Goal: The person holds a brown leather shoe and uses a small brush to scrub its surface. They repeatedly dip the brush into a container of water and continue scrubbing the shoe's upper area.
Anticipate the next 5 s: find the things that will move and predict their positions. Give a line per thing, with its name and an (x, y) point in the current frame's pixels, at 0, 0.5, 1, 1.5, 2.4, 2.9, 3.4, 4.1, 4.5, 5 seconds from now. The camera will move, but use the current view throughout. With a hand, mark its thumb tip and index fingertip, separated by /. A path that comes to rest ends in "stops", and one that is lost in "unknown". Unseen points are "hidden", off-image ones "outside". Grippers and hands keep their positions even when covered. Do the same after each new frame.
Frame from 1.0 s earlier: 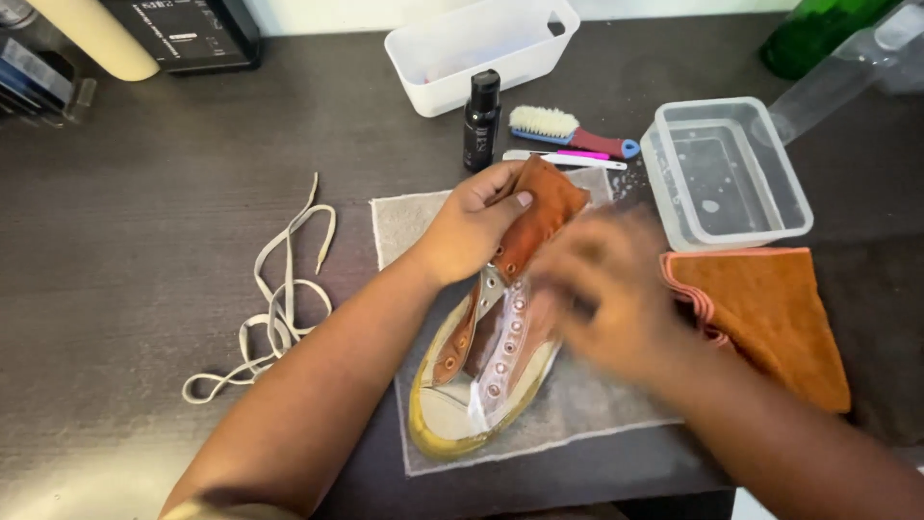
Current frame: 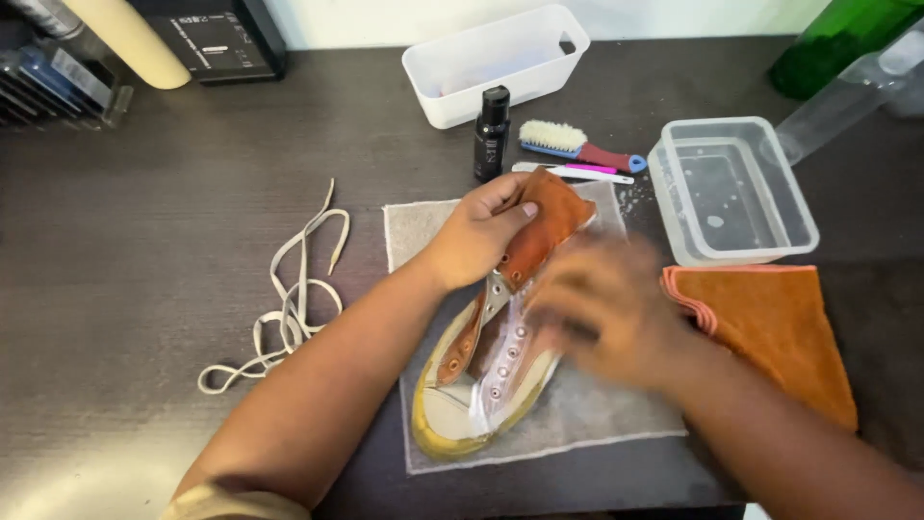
dark wooden scrub brush: (575, 311) (559, 330) (513, 387) (590, 285) (561, 364) (536, 370) (601, 283) (559, 328) (564, 317) (595, 278)
right hand: (529, 341)/(529, 312) (523, 368)/(525, 321) (502, 436)/(483, 401) (535, 323)/(538, 295) (531, 398)/(519, 357) (534, 430)/(511, 390) (558, 323)/(554, 291) (520, 384)/(512, 338) (523, 354)/(523, 316) (539, 313)/(549, 271)

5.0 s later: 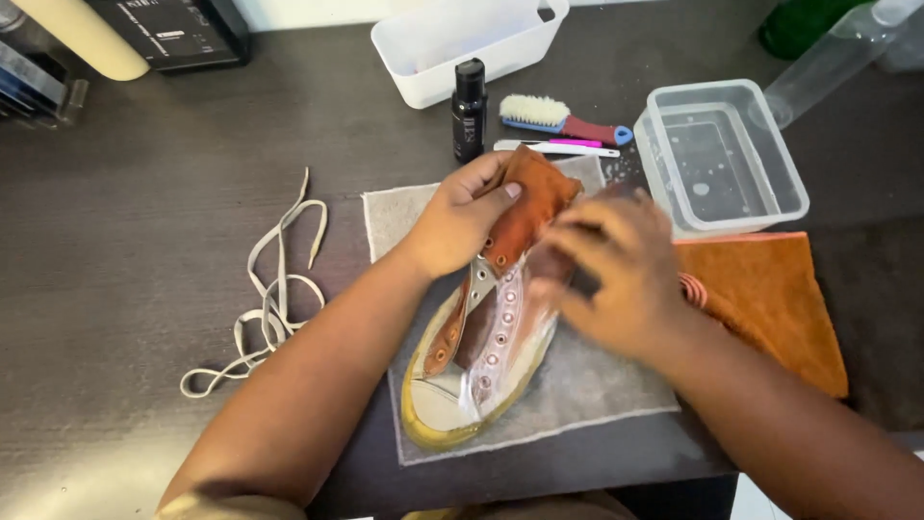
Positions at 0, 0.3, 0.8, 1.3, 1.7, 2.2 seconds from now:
dark wooden scrub brush: (580, 260) (578, 267) (558, 290) (497, 349) (502, 346) (573, 265)
right hand: (525, 299)/(533, 255) (523, 307)/(531, 275) (516, 330)/(523, 277) (482, 407)/(467, 365) (487, 400)/(472, 361) (529, 301)/(533, 262)

